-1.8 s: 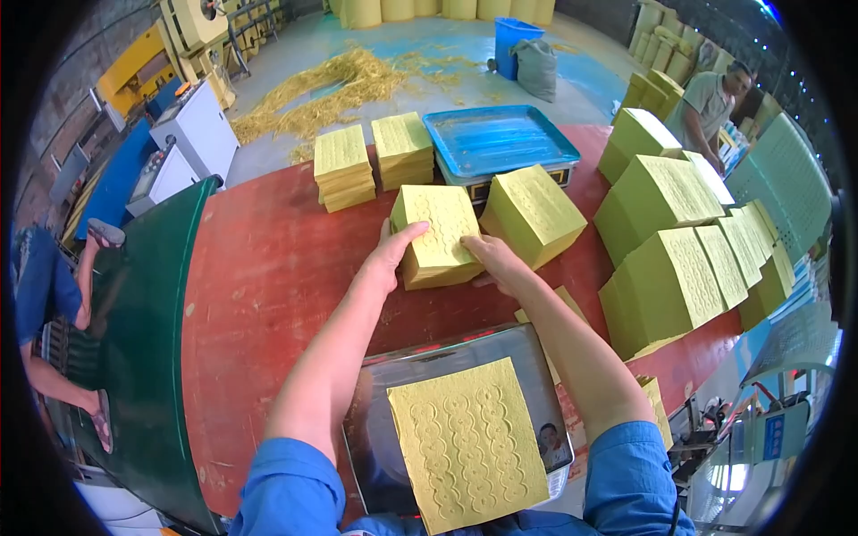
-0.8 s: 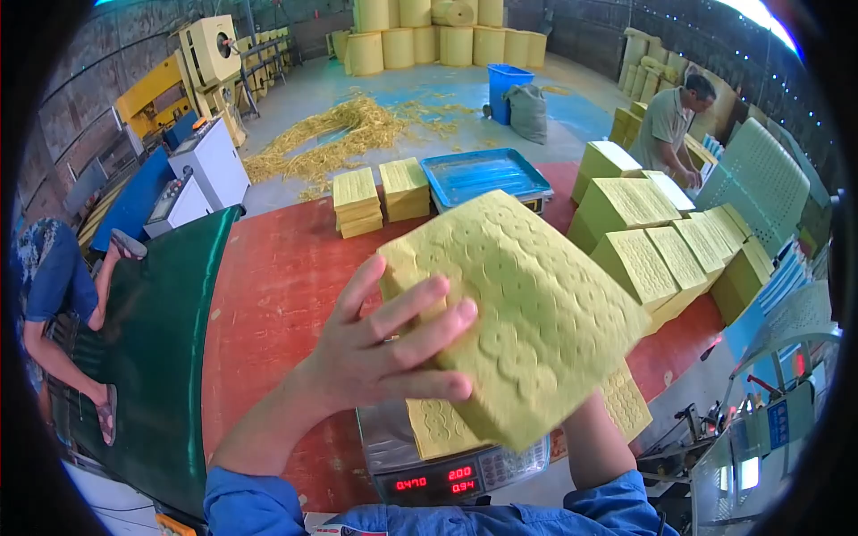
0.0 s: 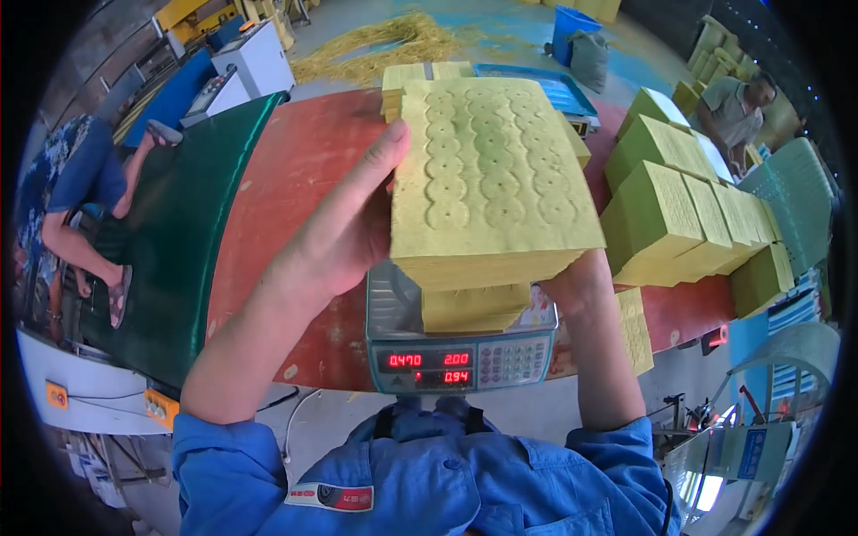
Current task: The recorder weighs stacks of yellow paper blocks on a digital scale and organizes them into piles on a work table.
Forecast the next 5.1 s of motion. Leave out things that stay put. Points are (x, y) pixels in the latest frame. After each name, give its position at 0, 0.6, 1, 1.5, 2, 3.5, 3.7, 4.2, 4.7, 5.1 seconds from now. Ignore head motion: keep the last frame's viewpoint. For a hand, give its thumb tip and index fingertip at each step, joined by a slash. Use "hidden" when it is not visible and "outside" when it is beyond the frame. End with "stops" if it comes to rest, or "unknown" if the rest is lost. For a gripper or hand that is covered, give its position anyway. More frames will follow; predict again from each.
yellow embossed paper block: (489, 181) (491, 220) (489, 232) (488, 217) (486, 214) (481, 228) stops
thin bunch of yellow embossed sheets: hidden hidden hidden hidden hidden hidden hidden hidden (488, 198) (533, 253)
left hand: (405, 123)/(451, 138) (435, 183)/(448, 188) (438, 185)/(449, 190) (383, 203)/(412, 200) (406, 207)/(444, 202) (410, 483)/(436, 470) (417, 479)/(437, 468) (417, 382)/(435, 369) (447, 258)/(453, 242) (471, 312)/(478, 308)
right hand: (574, 202)/(533, 183) (540, 211)/(515, 207) (539, 218)/(516, 216) (546, 223)/(523, 210) (531, 231)/(506, 227) (561, 460)/(542, 457) (558, 460)/(539, 459) (541, 441)/(520, 441) (512, 408)/(490, 402) (542, 398)/(504, 381)

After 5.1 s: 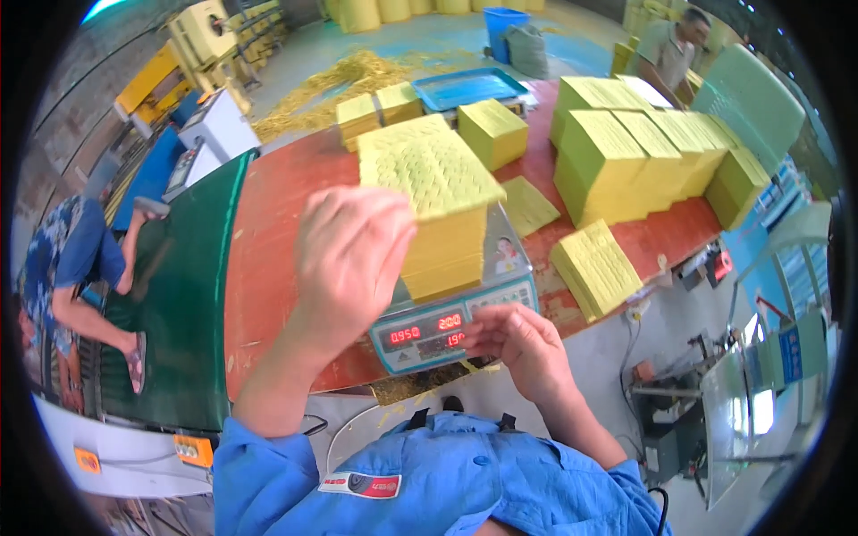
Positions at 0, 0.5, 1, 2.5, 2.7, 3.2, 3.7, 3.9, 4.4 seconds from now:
thin bunch of yellow embossed sheets: (432, 172) (538, 308) (604, 277) (605, 250) stops
thin bunch of yellow embossed sheets: hidden hidden hidden hidden hidden (396, 164) (398, 179) (400, 228) (533, 266)
left hand: (407, 235)/(405, 222) (488, 347)/(475, 313) (569, 298)/(573, 307) (571, 295)/(567, 302) (509, 311)/(509, 309) (380, 227)/(375, 207) (331, 230)/(345, 233) (340, 241)/(363, 245) (513, 297)/(521, 305)
right hand: (514, 315)/(478, 314) (562, 349)/(545, 321) (624, 295)/(624, 279) (596, 295)/(594, 285) (559, 296)/(556, 282) (461, 196)/(458, 182) (469, 200)/(471, 194) (479, 260)/(481, 253) (587, 265)/(583, 238)

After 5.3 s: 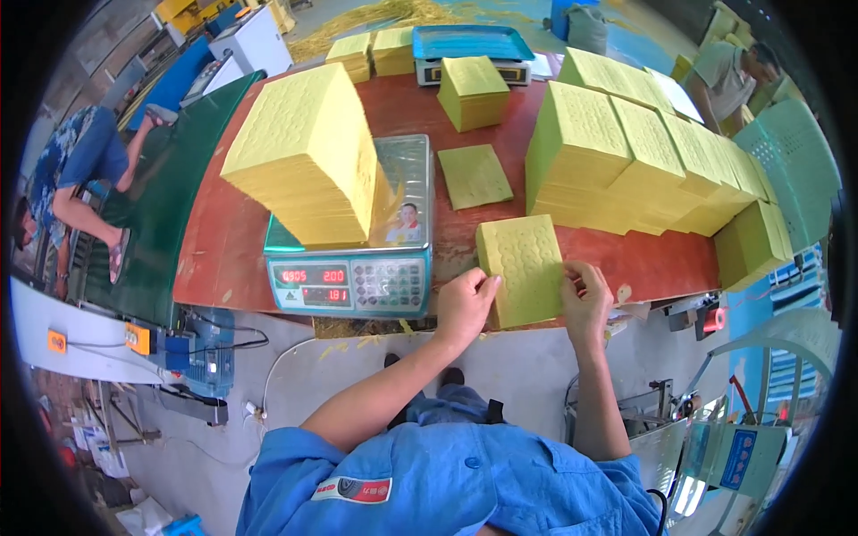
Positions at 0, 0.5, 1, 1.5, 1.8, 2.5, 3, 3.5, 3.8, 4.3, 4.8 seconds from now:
yellow embossed paper block: (300, 145) (300, 145) (300, 145) (358, 142) (351, 152) (282, 167) (249, 219) (189, 265) (198, 261) (173, 229) (186, 242)
yellow paper block with rough edges: (330, 217) (330, 217) (330, 217) (369, 227) (347, 218) (297, 255) (352, 252) (249, 232) (254, 236) (237, 198) (245, 216)
left hand: (498, 278)/(484, 291) (514, 307)/(511, 301) (220, 170)/(228, 152) (290, 97)/(324, 123) (265, 71)/(313, 110) (276, 146)/(303, 163) (211, 211)/(239, 209) (192, 280)/(183, 261) (189, 275)/(196, 265) (185, 264)/(183, 242) (204, 275)/(194, 256)
right hand: (568, 282)/(567, 266) (544, 294)/(542, 282) (444, 229)/(439, 214) (411, 146)/(403, 141) (408, 172)/(402, 166) (392, 273)/(392, 256) (333, 270)/(335, 261) (228, 237)/(245, 221) (237, 228)/(253, 217) (209, 238)/(227, 208) (222, 252)/(240, 207)

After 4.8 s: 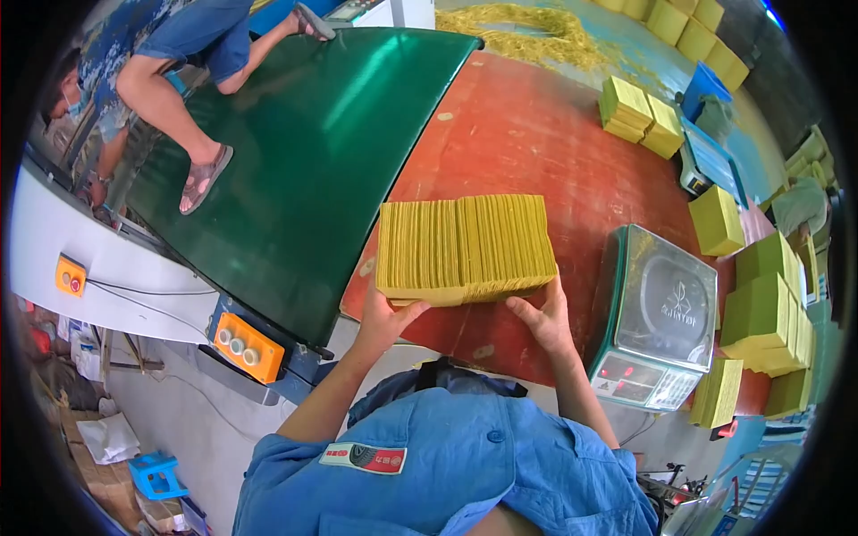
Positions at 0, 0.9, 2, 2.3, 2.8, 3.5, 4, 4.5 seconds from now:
yellow embossed paper block: (421, 251) (422, 249) (721, 473) (741, 451) (756, 397) (757, 403) (778, 385) (788, 389)
left hand: (428, 304)/(408, 265) (438, 308)/(428, 276) (714, 520)/(748, 496) (734, 483)/(765, 465) (765, 426)/(782, 420) (771, 427)/(779, 425) (775, 411)/(790, 404) (777, 420)/(788, 406)
right hand: (505, 300)/(540, 246) (495, 310)/(528, 265) (713, 493)/(718, 468) (733, 472)/(741, 451) (754, 416)/(754, 403) (739, 432)/(733, 425) (747, 414)/(742, 415) (752, 399)/(749, 401)

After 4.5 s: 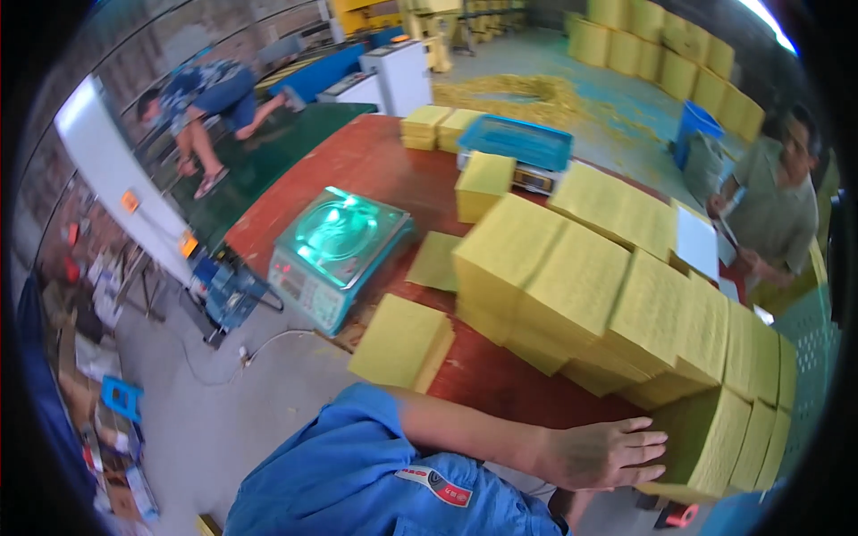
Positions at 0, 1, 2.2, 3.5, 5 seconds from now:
left hand: (617, 491)/(654, 468) (272, 363)/(271, 351) (266, 526)/outside outside outside
right hand: (591, 442)/(585, 444) (287, 370)/(287, 371) outside/(276, 534) outside outside

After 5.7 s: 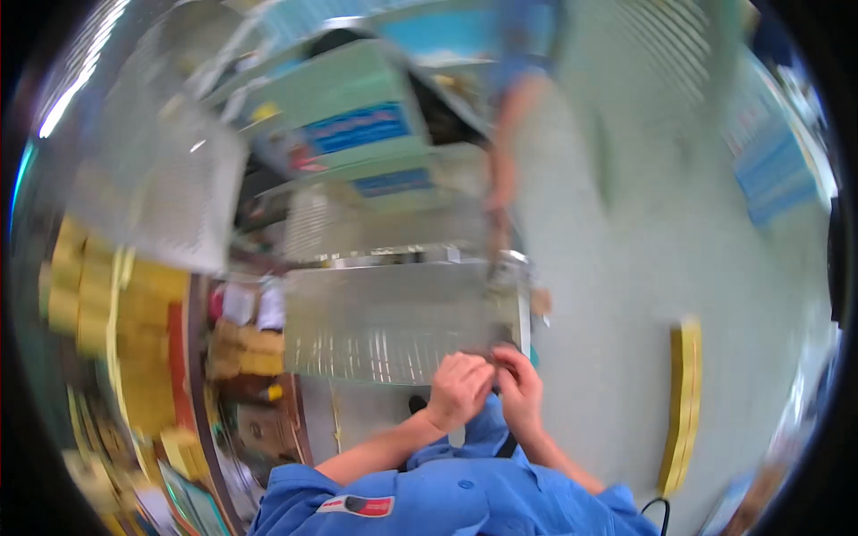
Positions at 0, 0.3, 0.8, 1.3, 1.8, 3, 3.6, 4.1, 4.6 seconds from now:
thin bunch of yellow embossed sheets: (178, 445) (178, 445) (178, 445) (178, 445) (178, 462) stops
tall stack of yellow embossed paper: (146, 398) (146, 398) (146, 398) (146, 398) (146, 398) (152, 402) (184, 426) (190, 434) (314, 427)
left hand: (490, 376)/(491, 370) (327, 413)/(320, 408) (217, 460)/(209, 460) (195, 437)/(177, 436) (201, 454)/(185, 448) (134, 395)/(135, 394) (147, 417)/(141, 408) (156, 428)/(149, 418) (257, 403)/(256, 384)
right hand: (503, 368)/(499, 354) (383, 386)/(371, 368) (222, 421)/(211, 414) (202, 418)/(197, 416) (203, 446)/(202, 442) (176, 395)/(176, 394) (217, 405)/(222, 408) (228, 424)/(230, 423) (374, 438)/(389, 420)

